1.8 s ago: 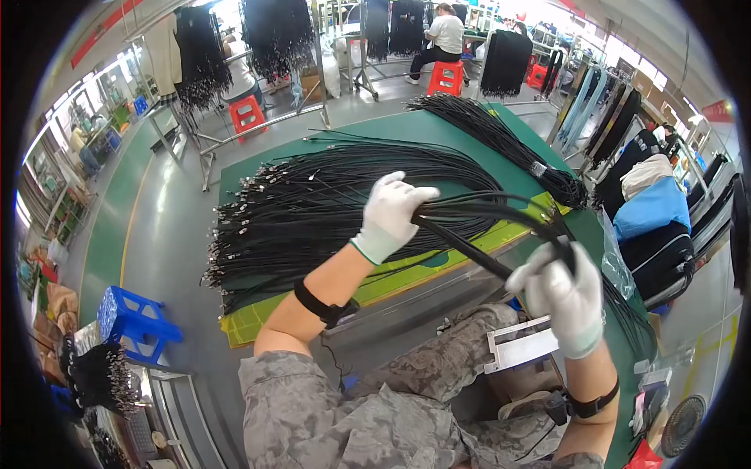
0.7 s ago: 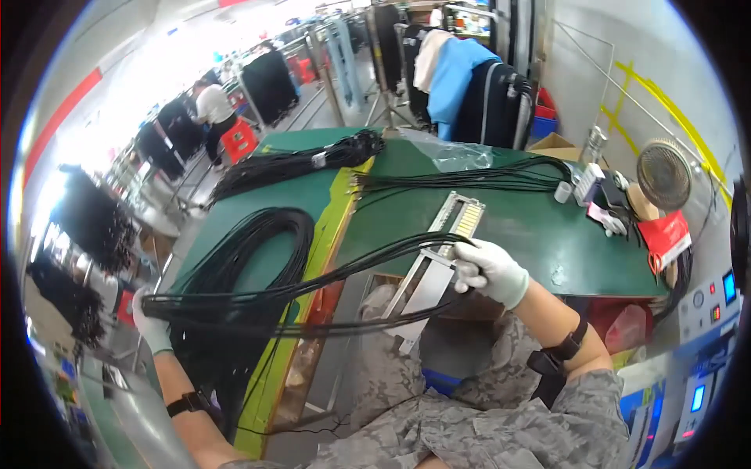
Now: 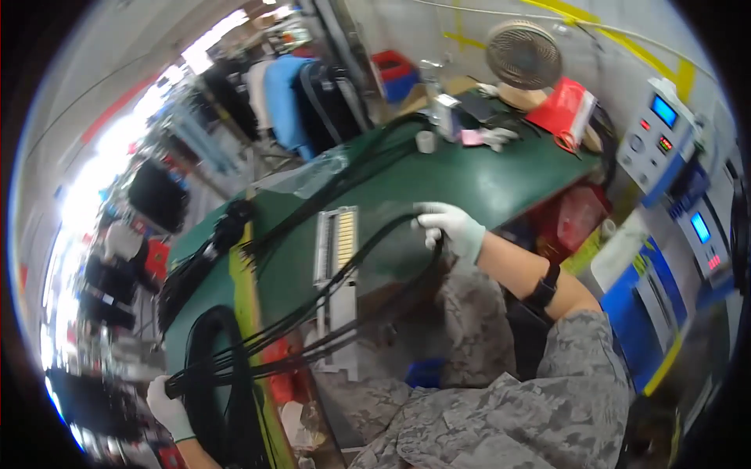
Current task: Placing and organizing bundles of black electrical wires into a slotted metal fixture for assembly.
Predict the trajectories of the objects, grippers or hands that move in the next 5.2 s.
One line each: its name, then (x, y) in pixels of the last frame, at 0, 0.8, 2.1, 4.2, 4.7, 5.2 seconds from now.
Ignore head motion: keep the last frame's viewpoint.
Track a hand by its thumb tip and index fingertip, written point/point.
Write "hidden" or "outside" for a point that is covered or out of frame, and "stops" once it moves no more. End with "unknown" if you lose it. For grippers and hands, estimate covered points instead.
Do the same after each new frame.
bundle of black wires: (311, 314) (485, 193) (471, 197) (431, 208) stops
slotted metal fixture: (338, 291) (338, 291) (349, 298) (355, 295) stops
single black wire: hidden hidden hidden (348, 265) (347, 275) (358, 278)
left hand: (168, 385)/(167, 377) (375, 248)/(369, 239) (344, 315)/(320, 295) (322, 282)/(324, 281) (325, 285)/(322, 288) (318, 287)/(321, 284)
right hand: (423, 217)/(415, 211) (436, 240)/(422, 204) (395, 230)/(388, 223) (367, 257)/(363, 252) (360, 274)/(359, 270) (375, 267)/(376, 264)

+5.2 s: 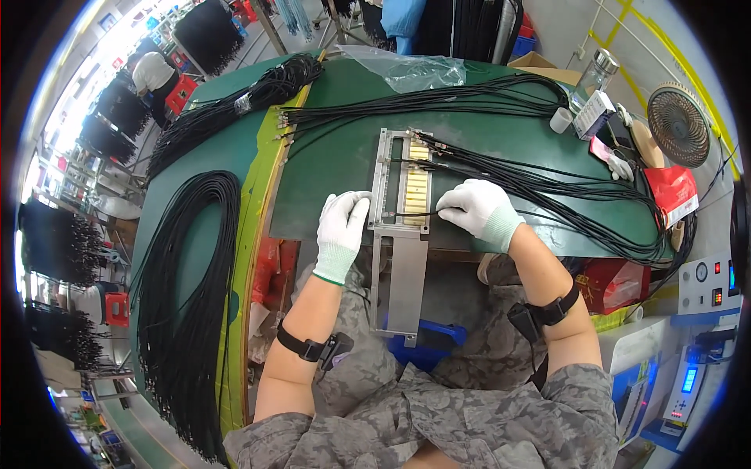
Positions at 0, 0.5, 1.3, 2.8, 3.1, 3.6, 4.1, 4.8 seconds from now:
single black wire: (417, 215) (427, 218) (446, 220) hidden hidden hidden hidden hidden
single black wire: hidden hidden (435, 177) (409, 207) (417, 208) stops
left hand: (363, 202)/(366, 198) (413, 235)/(414, 216) (417, 236)/(421, 221) (365, 199)/(358, 199) (364, 199)/(362, 195) (369, 202)/(370, 194) (407, 231)/(409, 208) (408, 240)/(410, 221)
right hand: (444, 213)/(445, 210) (435, 215)/(438, 209) (461, 183)/(464, 178) (435, 214)/(436, 206) (444, 208)/(446, 203) (446, 208)/(446, 205) (441, 221)/(432, 214) (442, 204)/(442, 197)

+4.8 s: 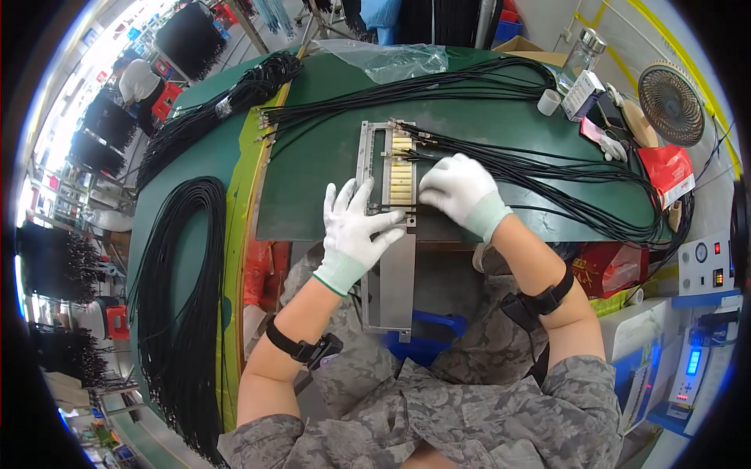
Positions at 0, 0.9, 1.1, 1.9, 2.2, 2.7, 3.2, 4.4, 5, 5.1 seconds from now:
single black wire: hidden (389, 205) (394, 194) (410, 198) (431, 195) hidden hidden hidden hidden hidden
single black wire: hidden hidden hidden hidden (423, 157) (386, 194) (405, 187) hidden hidden hidden
left hand: (396, 234)/(397, 214) (370, 200)/(364, 200) (355, 193)/(351, 191) (391, 211)/(389, 195) (399, 215)/(398, 196) (381, 194)/(377, 197) (354, 187)/(354, 184) (376, 184)/(374, 183) (357, 178)/(354, 183) (356, 179)/(352, 182)
right hand: (429, 196)/(429, 188) (408, 209)/(410, 202) (426, 197)/(427, 192) (428, 198)/(433, 193) (438, 164)/(446, 159) (399, 203)/(401, 195) (427, 186)/(430, 183) (418, 185)/(422, 179) stops

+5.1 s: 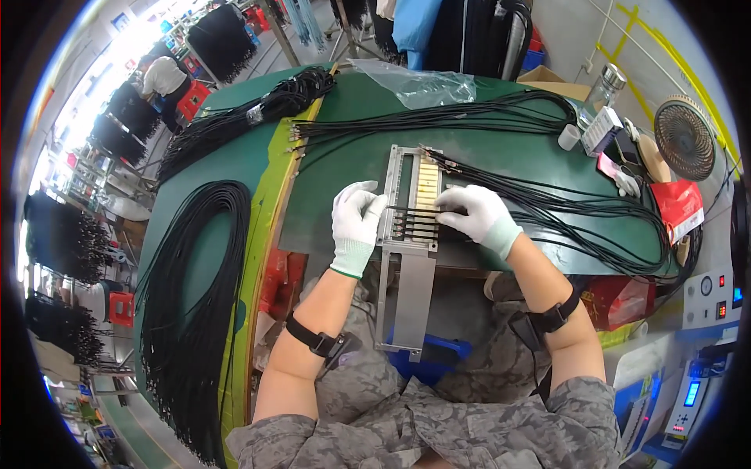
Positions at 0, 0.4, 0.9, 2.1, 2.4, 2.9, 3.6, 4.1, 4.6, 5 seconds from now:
slotted metal fixture: (410, 247) (410, 247) (410, 247) (410, 247) (410, 247) (410, 247) (412, 249) (418, 263) stops
single black wire: hidden hidden hidden (413, 203) (428, 197) (433, 200) (453, 206) hidden hidden hidden
left hand: (383, 200)/(378, 203) (382, 201)/(380, 199) (379, 200)/(381, 197) (409, 206)/(405, 199) (380, 192)/(378, 189) (379, 194)/(380, 189) (422, 220)/(424, 204) (418, 212)/(412, 207) (390, 202)/(386, 204) (386, 199)/(386, 193)
right hand: (444, 213)/(446, 208) (454, 207)/(458, 205) (452, 205)/(455, 204) (419, 210)/(425, 206) (450, 201)/(454, 198) (457, 200)/(459, 196) (469, 178)/(476, 173) (443, 200)/(447, 190) (451, 210)/(453, 207) (456, 204)/(462, 203)

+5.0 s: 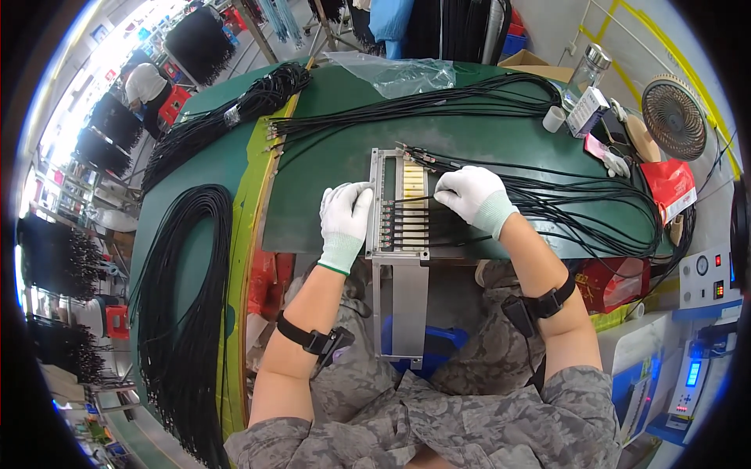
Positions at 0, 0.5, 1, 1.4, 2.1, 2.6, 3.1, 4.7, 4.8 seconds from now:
single black wire: hidden hidden hidden hidden hidden hidden (436, 164) (414, 190) (415, 189)
left hand: (365, 193)/(366, 188) (416, 220)/(416, 201) (406, 202)/(399, 193) (399, 200)/(392, 197) (368, 192)/(367, 192) (390, 199)/(389, 189) (412, 212)/(411, 198) (382, 190)/(381, 181) (388, 192)/(386, 181)
right hand: (438, 195)/(444, 193) (445, 184)/(451, 177) (434, 191)/(436, 184) (431, 208)/(431, 197) (441, 195)/(446, 195) (437, 196)/(441, 196) (450, 169)/(455, 164) (432, 188)/(433, 185) (431, 187)/(433, 183)

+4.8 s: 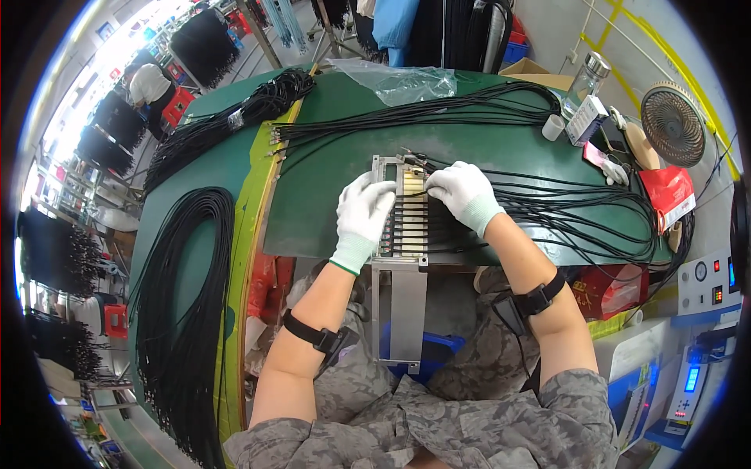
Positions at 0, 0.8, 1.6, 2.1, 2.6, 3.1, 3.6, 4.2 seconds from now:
single black wire: hidden hidden hidden hidden (425, 163) (398, 194) (413, 183) (412, 183)
left hand: (386, 195)/(385, 185) (396, 198)/(389, 194) (368, 187)/(367, 187) (406, 208)/(407, 190) (401, 200)/(399, 187) (388, 189)/(381, 189) (368, 183)/(366, 181) (367, 187)/(367, 183)
right hand: (430, 192)/(431, 188) (409, 197)/(412, 191) (432, 185)/(437, 185) (431, 183)/(435, 180) (435, 173)/(440, 168) (409, 199)/(410, 189) (432, 183)/(435, 179) (435, 183)/(437, 180)

